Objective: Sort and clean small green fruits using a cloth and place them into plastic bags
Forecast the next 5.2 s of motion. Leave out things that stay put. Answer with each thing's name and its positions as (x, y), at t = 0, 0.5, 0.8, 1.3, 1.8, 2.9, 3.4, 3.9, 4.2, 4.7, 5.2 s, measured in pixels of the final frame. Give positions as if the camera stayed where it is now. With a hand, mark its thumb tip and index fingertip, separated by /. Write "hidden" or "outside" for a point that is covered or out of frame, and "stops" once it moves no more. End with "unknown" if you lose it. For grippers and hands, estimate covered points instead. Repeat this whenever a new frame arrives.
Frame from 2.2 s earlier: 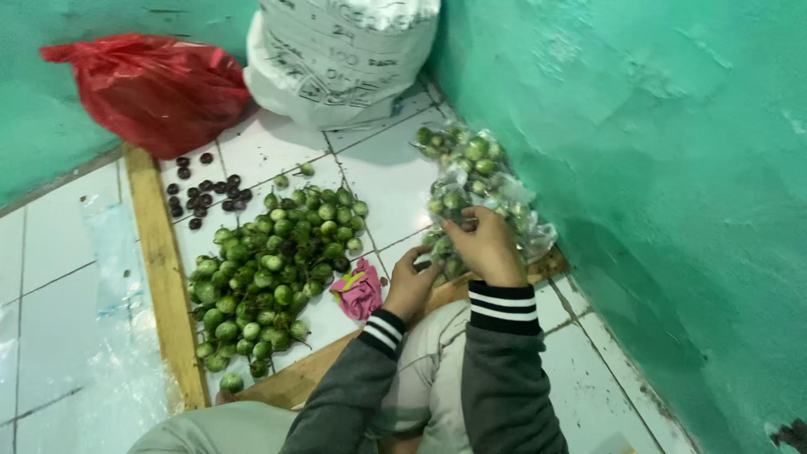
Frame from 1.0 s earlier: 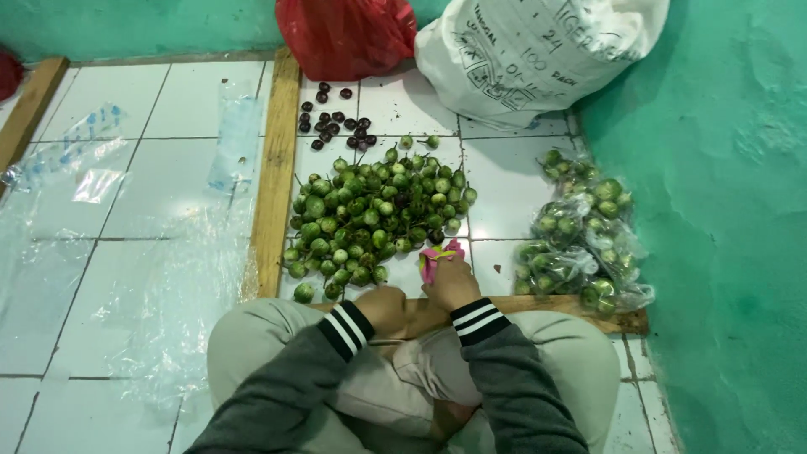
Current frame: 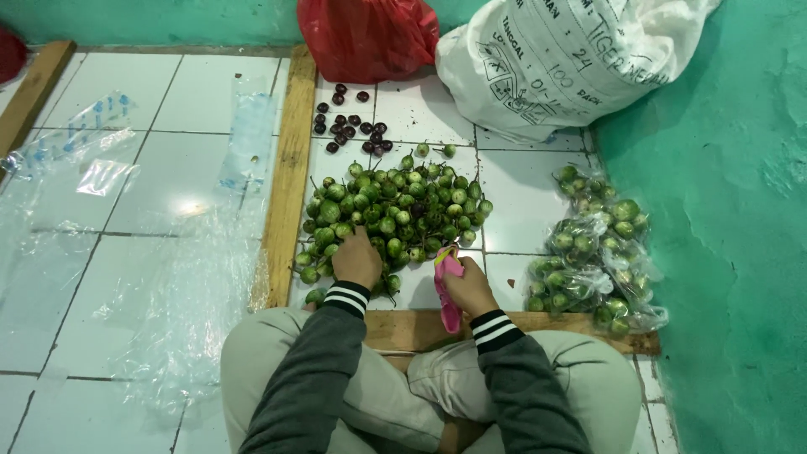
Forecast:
pink cloth: (448, 285) (454, 277) (445, 262) (459, 262) (445, 267) (450, 257) (458, 251) (451, 263) (453, 261) (450, 259) (451, 266)
left hand: (373, 250)/(357, 230) (378, 250)/(377, 254) (426, 255)/(427, 257) (427, 254)/(428, 259) (429, 255)/(435, 253) (443, 260)/(434, 251) (437, 258)/(432, 240) (441, 254)/(445, 245) (433, 246)/(437, 245) stops
right hand: (441, 279)/(449, 266) (448, 270)/(450, 258) (426, 258)/(446, 232) (475, 237)/(456, 253) (431, 253)/(432, 244) (429, 252)/(448, 236) (479, 231)/(472, 232) (444, 238)/(447, 236) (463, 234)/(455, 235) (462, 231)/(453, 236) (447, 232)/(443, 244)

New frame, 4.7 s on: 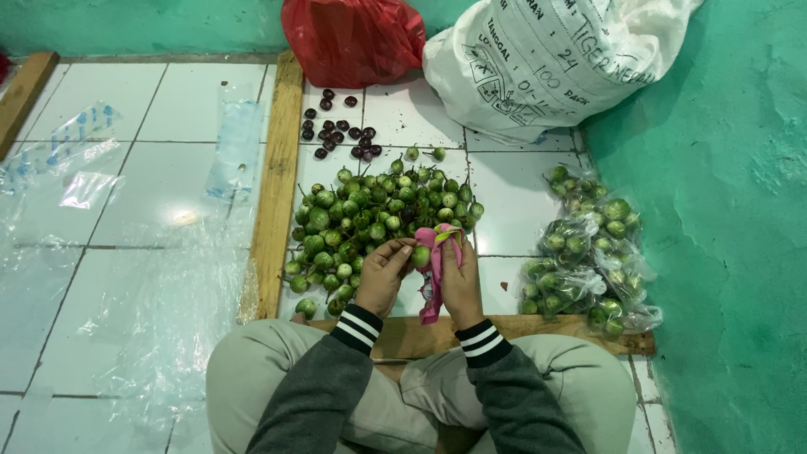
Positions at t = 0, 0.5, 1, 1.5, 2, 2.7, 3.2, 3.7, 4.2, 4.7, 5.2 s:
pink cloth: (435, 265) (437, 272) (438, 262) (440, 262) (451, 260) (471, 259) (472, 261) (467, 259) (427, 276) (428, 275) (420, 278)
small green fruit: (420, 256) (420, 263) (418, 255) (423, 258) (412, 300) (413, 328) (414, 348) stops
left hand: (410, 248)/(414, 245) (415, 252)/(419, 246) (408, 248)/(413, 244) (425, 258)/(421, 240) (423, 305)/(413, 298) (414, 342)/(409, 339) (346, 288)/(336, 299) (344, 289)/(336, 296) (409, 272)/(415, 275) (417, 267)/(418, 265) (404, 258)/(408, 259)
right hand: (446, 235)/(438, 241) (431, 237)/(428, 249) (436, 240)/(440, 230) (442, 241)/(435, 240) (444, 252)/(445, 248) (463, 248)/(468, 242) (463, 248)/(469, 241) (459, 250)/(464, 243) (431, 256)/(418, 243) (430, 253)/(418, 260) (413, 262)/(409, 259)

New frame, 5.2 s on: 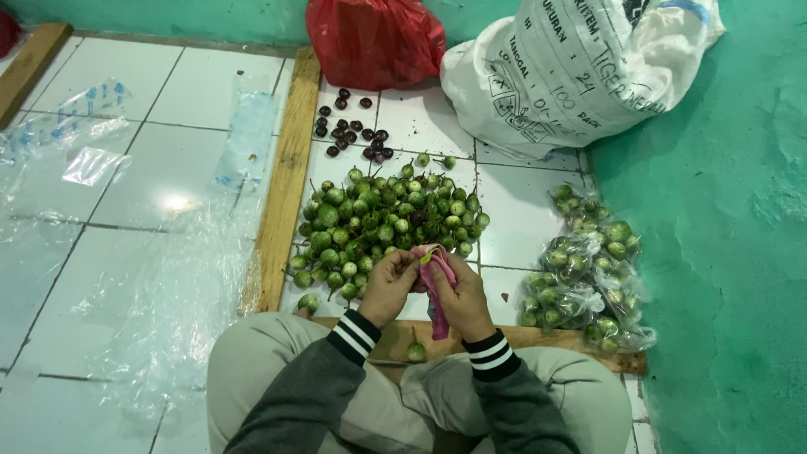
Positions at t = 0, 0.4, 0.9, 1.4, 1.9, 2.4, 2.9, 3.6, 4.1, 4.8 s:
pink cloth: (436, 281) (442, 278) (440, 276) (439, 278) (433, 274) (447, 272) (452, 267) (447, 283) (456, 290) (478, 293)
small green fruit: hidden (421, 262) hidden hidden hidden hidden hidden (425, 275) (402, 337) (398, 342)
left hand: (419, 260)/(421, 262) (430, 267)/(423, 252) (435, 278)/(431, 256) (435, 278)/(434, 257) (416, 256)/(423, 253) (435, 271)/(430, 246) (434, 281)/(426, 268) (421, 272)/(426, 272) (397, 340)/(392, 339) (413, 349)/(388, 347)
right hand: (431, 264)/(426, 261) (441, 260)/(434, 268) (443, 260)/(431, 260) (438, 259)/(428, 264) (417, 269)/(425, 254) (447, 256)/(442, 245) (457, 256)/(452, 250) (450, 262)/(439, 261) (456, 270)/(459, 276) (477, 272)/(476, 274)

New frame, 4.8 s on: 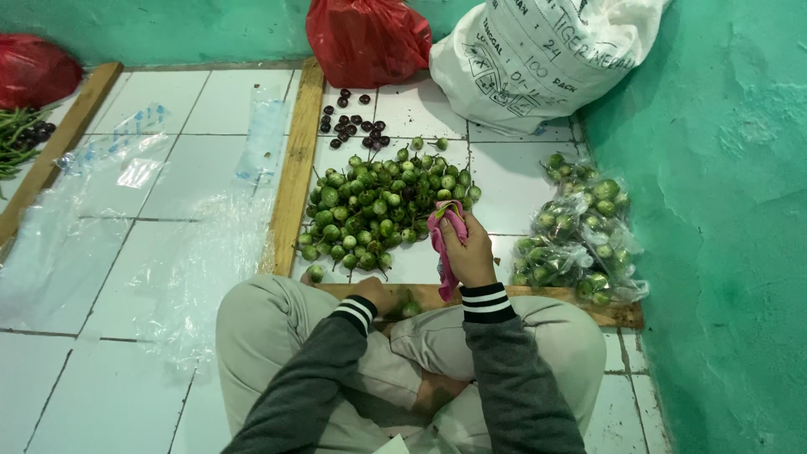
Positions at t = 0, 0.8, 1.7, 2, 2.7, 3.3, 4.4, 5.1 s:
pink cloth: (446, 240) (457, 224) (443, 216) (454, 212) (463, 204) (441, 213) (421, 228) (423, 211)
small green fruit: hidden hidden hidden hidden hidden (401, 208) hidden (423, 215)
left hand: (398, 300)/(380, 303) (389, 258)/(385, 253) (405, 250)/(403, 235) (405, 253)/(401, 236) (389, 232)/(375, 224) (404, 214)/(401, 207) (424, 232)/(427, 209) (414, 210)/(425, 214)
right hand: (442, 220)/(446, 224) (462, 203)/(460, 208) (446, 196)/(442, 201) (467, 187)/(457, 197) (494, 182)/(471, 195) (467, 179)/(446, 201) (419, 199)/(414, 202) (435, 190)/(421, 204)

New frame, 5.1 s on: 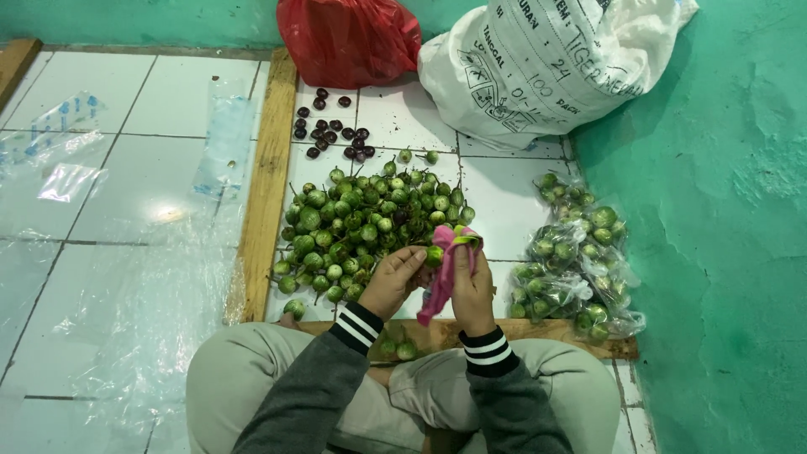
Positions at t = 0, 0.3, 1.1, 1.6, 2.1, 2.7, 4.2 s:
left hand: (424, 252)/(435, 254) (427, 254)/(430, 261) (436, 272)/(434, 246) (419, 252)/(421, 236) (437, 274)/(440, 237) (442, 273)/(444, 247) (431, 258)/(430, 245)
right hand: (462, 244)/(443, 256) (432, 254)/(431, 260) (431, 257)/(431, 249) (451, 244)/(448, 232) (449, 250)/(445, 248) (449, 253)/(446, 249) (453, 246)/(444, 252)

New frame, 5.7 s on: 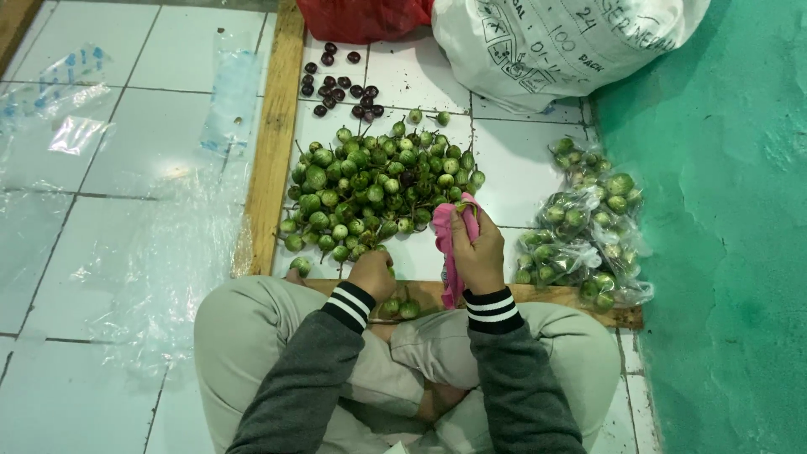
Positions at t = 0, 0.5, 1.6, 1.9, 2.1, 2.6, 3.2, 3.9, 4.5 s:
pink cloth: (453, 240) (454, 241) (453, 248) (449, 249) (446, 251) (444, 250) (432, 254) stops
small green fruit: (388, 267) hidden (378, 303) stops
left hand: (389, 276)/(389, 267) (386, 291)/(375, 292) (269, 247)/(253, 239) (209, 263)/(186, 265) (217, 271)/(175, 278) (195, 261)/(187, 259) (349, 287)/(336, 288) (254, 236)/(235, 231) (194, 270)/(174, 275)
right hand: (453, 206)/(454, 214) (459, 215)/(460, 220) (437, 222)/(443, 230) (424, 230)/(436, 237) (422, 233)/(426, 231) (422, 236)/(433, 237) (421, 266)/(434, 237) (401, 326)/(407, 310) (390, 322)/(401, 299)

